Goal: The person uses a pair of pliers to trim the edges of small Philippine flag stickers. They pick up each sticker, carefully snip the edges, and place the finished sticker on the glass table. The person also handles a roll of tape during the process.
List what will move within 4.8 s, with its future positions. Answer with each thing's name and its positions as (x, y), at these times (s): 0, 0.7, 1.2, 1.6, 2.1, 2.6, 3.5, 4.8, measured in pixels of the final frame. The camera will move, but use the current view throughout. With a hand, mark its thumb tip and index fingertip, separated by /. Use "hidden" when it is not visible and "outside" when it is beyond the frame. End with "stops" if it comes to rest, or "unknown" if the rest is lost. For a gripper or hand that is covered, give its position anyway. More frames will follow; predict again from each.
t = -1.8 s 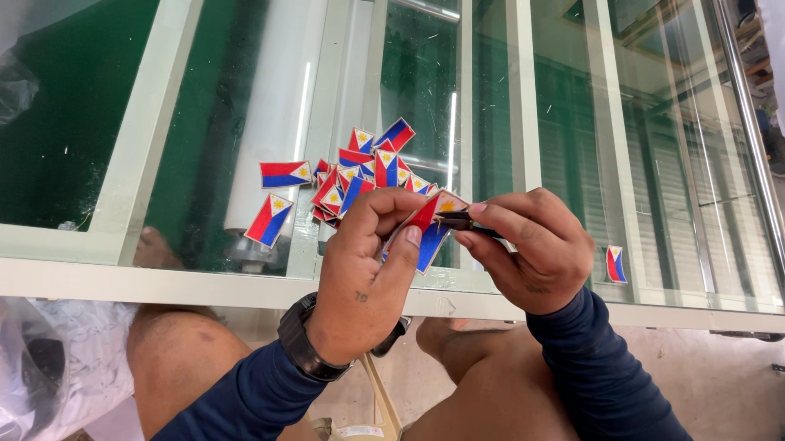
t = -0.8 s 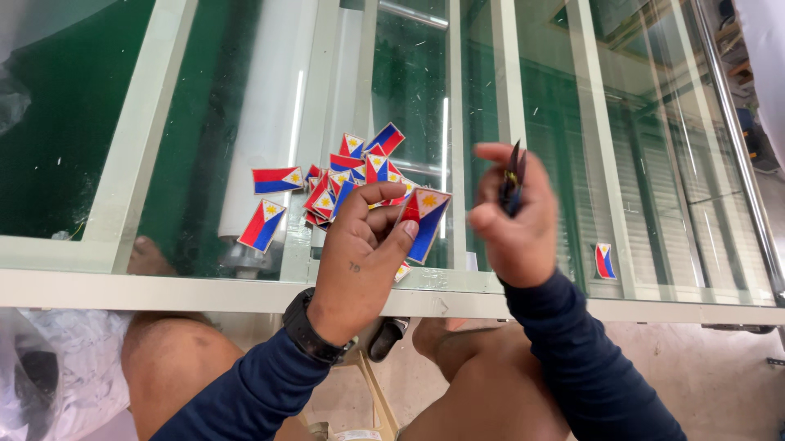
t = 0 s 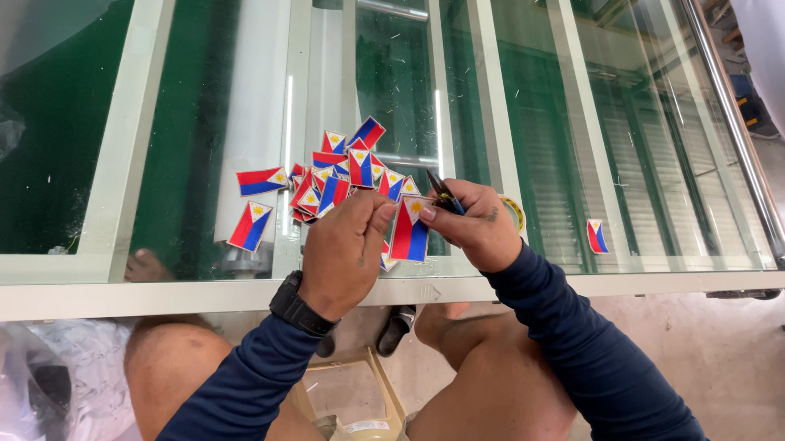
Philippine flag sticker: (411, 228) (399, 202) (392, 205) (398, 223) (400, 221) (402, 219) (370, 214) (377, 209)
small black cutting pliers: (446, 198) (459, 190) (455, 216) (454, 227) (453, 225) (443, 212) (435, 212) (453, 186)
left hand: (384, 210)/(382, 212) (398, 212)/(394, 201) (400, 218)/(410, 200) (415, 228)/(416, 214) (416, 230)/(417, 213) (416, 228)/(418, 214) (396, 214)/(403, 204) (392, 209)/(402, 204)
right hand: (426, 211)/(430, 217) (431, 205)/(432, 201) (446, 224)/(438, 215) (434, 236)/(441, 226) (433, 232)/(440, 226) (449, 220)/(441, 222) (414, 221)/(419, 191) (451, 193)/(429, 186)

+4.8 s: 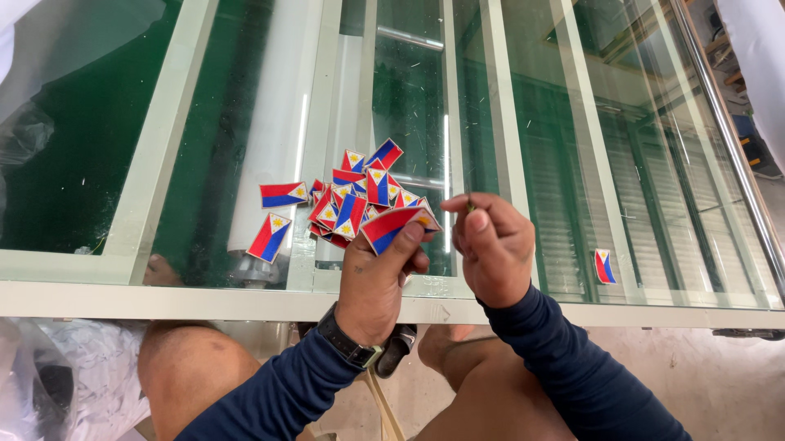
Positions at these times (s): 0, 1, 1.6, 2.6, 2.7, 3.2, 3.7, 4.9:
Philippine flag sticker: (397, 227) (405, 210) (404, 210) (409, 255) stops
small black cutting pliers: (471, 208) (463, 205) (479, 198) (465, 243) (465, 244) (463, 245) (454, 243) (454, 250)
left hand: (412, 228)/(421, 223) (398, 220)/(402, 209) (400, 226)/(397, 213) (400, 268)/(417, 235) stops
right hand: (469, 215)/(447, 207) (433, 218)/(440, 186) (486, 191)/(456, 180) (450, 248)/(460, 212) (450, 252)/(458, 214) (448, 254)/(456, 216) (452, 249)/(457, 225) (452, 262)/(449, 223)

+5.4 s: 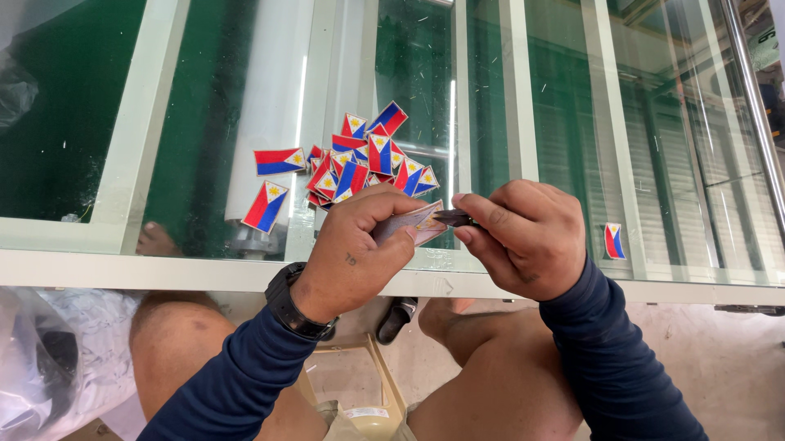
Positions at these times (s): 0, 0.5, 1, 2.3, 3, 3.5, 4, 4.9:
Philippine flag sticker: (411, 224) (414, 227) (429, 222) (414, 198) (415, 192) (421, 189) (428, 189) (466, 214)
small black cutting pliers: (457, 218) (462, 216) (569, 124) (464, 184) (474, 185) (473, 181) (477, 162) (513, 176)
left hand: (407, 235)/(426, 211) (415, 234)/(430, 215) (426, 232)/(438, 212) (406, 198)/(407, 190) (416, 222)/(406, 169) (407, 187)/(405, 173) (400, 191)/(413, 189) (425, 240)/(447, 221)
right hand: (461, 229)/(462, 200) (467, 226)/(469, 204) (540, 129)/(511, 134) (474, 175)/(444, 182) (449, 189)/(444, 193) (453, 184)/(446, 186) (462, 163)/(448, 175) (512, 193)/(470, 173)

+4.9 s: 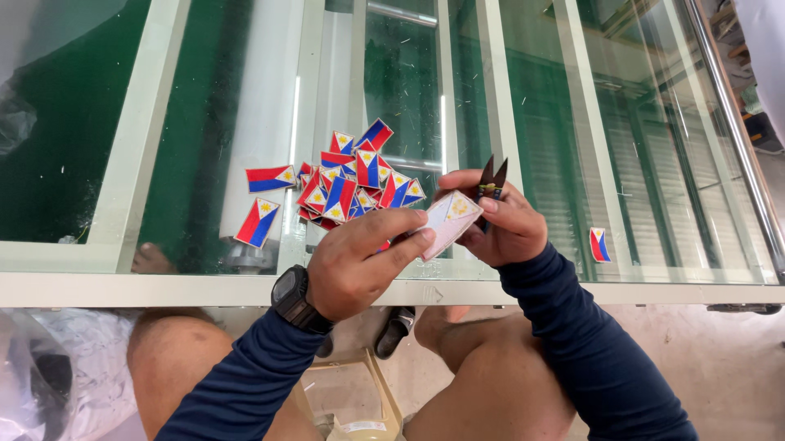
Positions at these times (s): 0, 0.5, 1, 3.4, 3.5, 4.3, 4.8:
Philippine flag sticker: (446, 224) (424, 210) (408, 199) (361, 159) (371, 173) (428, 248) (433, 242)
small black cutting pliers: (491, 186) (489, 185) (469, 187) hidden hidden (649, 282) (550, 261)
left hand: (407, 250)/(426, 231) (393, 233)/(409, 211) (372, 210)/(389, 196) (326, 160)/(361, 165) (341, 172)/(367, 182) (405, 251)/(404, 244) (408, 247)/(405, 237)
right hand: (489, 202)/(450, 184) (456, 203)/(444, 165) (447, 204)/(425, 174) unknown

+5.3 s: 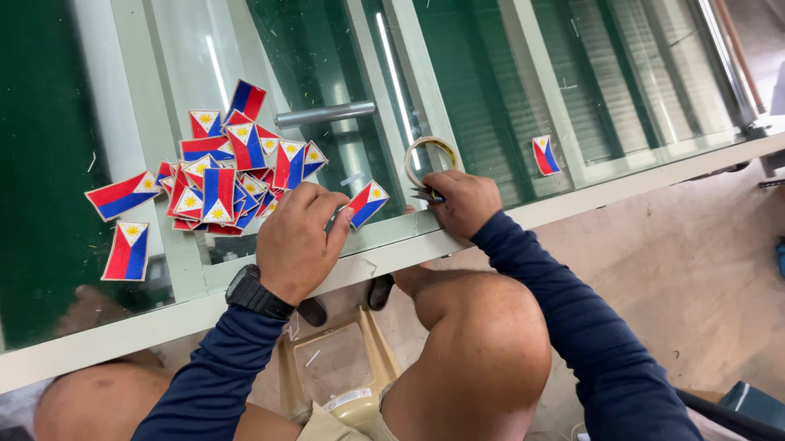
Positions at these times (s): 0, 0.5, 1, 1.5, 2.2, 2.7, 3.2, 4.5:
Philippine flag sticker: (364, 205) (321, 223) stops
small black cutting pliers: (429, 195) (434, 198) (380, 168) (355, 146) (337, 155) (331, 167) (327, 175) (324, 181)
roll of tape: (433, 162) (337, 161) (300, 169) (295, 165) (299, 191) (296, 198) (301, 200) (295, 210)
left hand: (347, 215)/(342, 206) (358, 191)/(359, 174) (345, 200)/(337, 181) (334, 193)/(319, 176) (311, 181)/(315, 180) (297, 173)/(301, 172) (307, 178)/(308, 173) (301, 175)/(301, 171)
right hand: (428, 200)/(426, 181) (405, 195)/(397, 167) (347, 188)/(345, 147) (334, 174)/(344, 165) (322, 167)/(315, 153) (336, 176)/(346, 179) (328, 181)/(333, 183) (324, 188)/(331, 189)

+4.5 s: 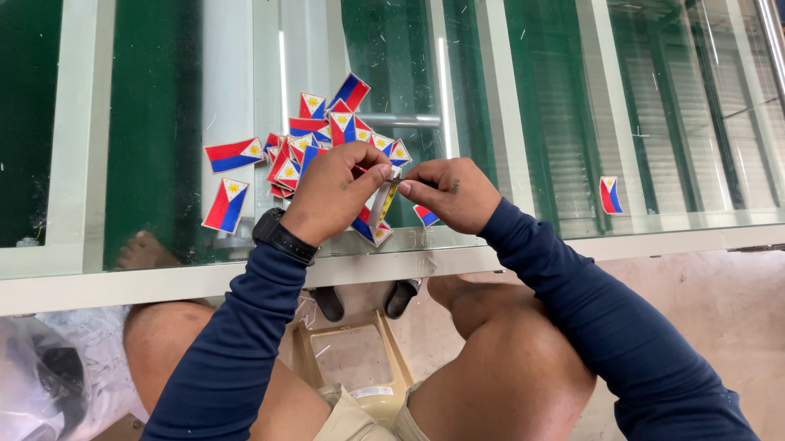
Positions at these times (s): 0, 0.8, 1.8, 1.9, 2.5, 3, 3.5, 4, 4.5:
Philippine flag sticker: (427, 214) (427, 214) (427, 214) (427, 214) (427, 214) (427, 214) (427, 214) (430, 204) (366, 217)
small black cutting pliers: (402, 180) (415, 184) (416, 187) (416, 187) (495, 145) (449, 164) (486, 139) (457, 183) (459, 242)
roll of tape: (384, 200) (389, 207) (388, 211) (388, 211) (436, 145) (423, 170) (411, 171) (369, 158) (362, 151)
left hand: (387, 169)/(385, 167) (387, 172)/(386, 172) (392, 175)/(392, 175) (391, 175)/(392, 176) (354, 145)/(356, 146) (419, 191)/(416, 192) (406, 178)/(406, 184) (346, 162)/(341, 161) (393, 173)/(412, 172)
right hand: (403, 186)/(405, 189) (404, 191)/(407, 187) (405, 192)/(408, 187) (406, 194)/(409, 189) (488, 151)/(461, 144) (434, 179)/(427, 176) (463, 146)/(465, 139) (438, 206)/(467, 185) (455, 212)/(448, 208)

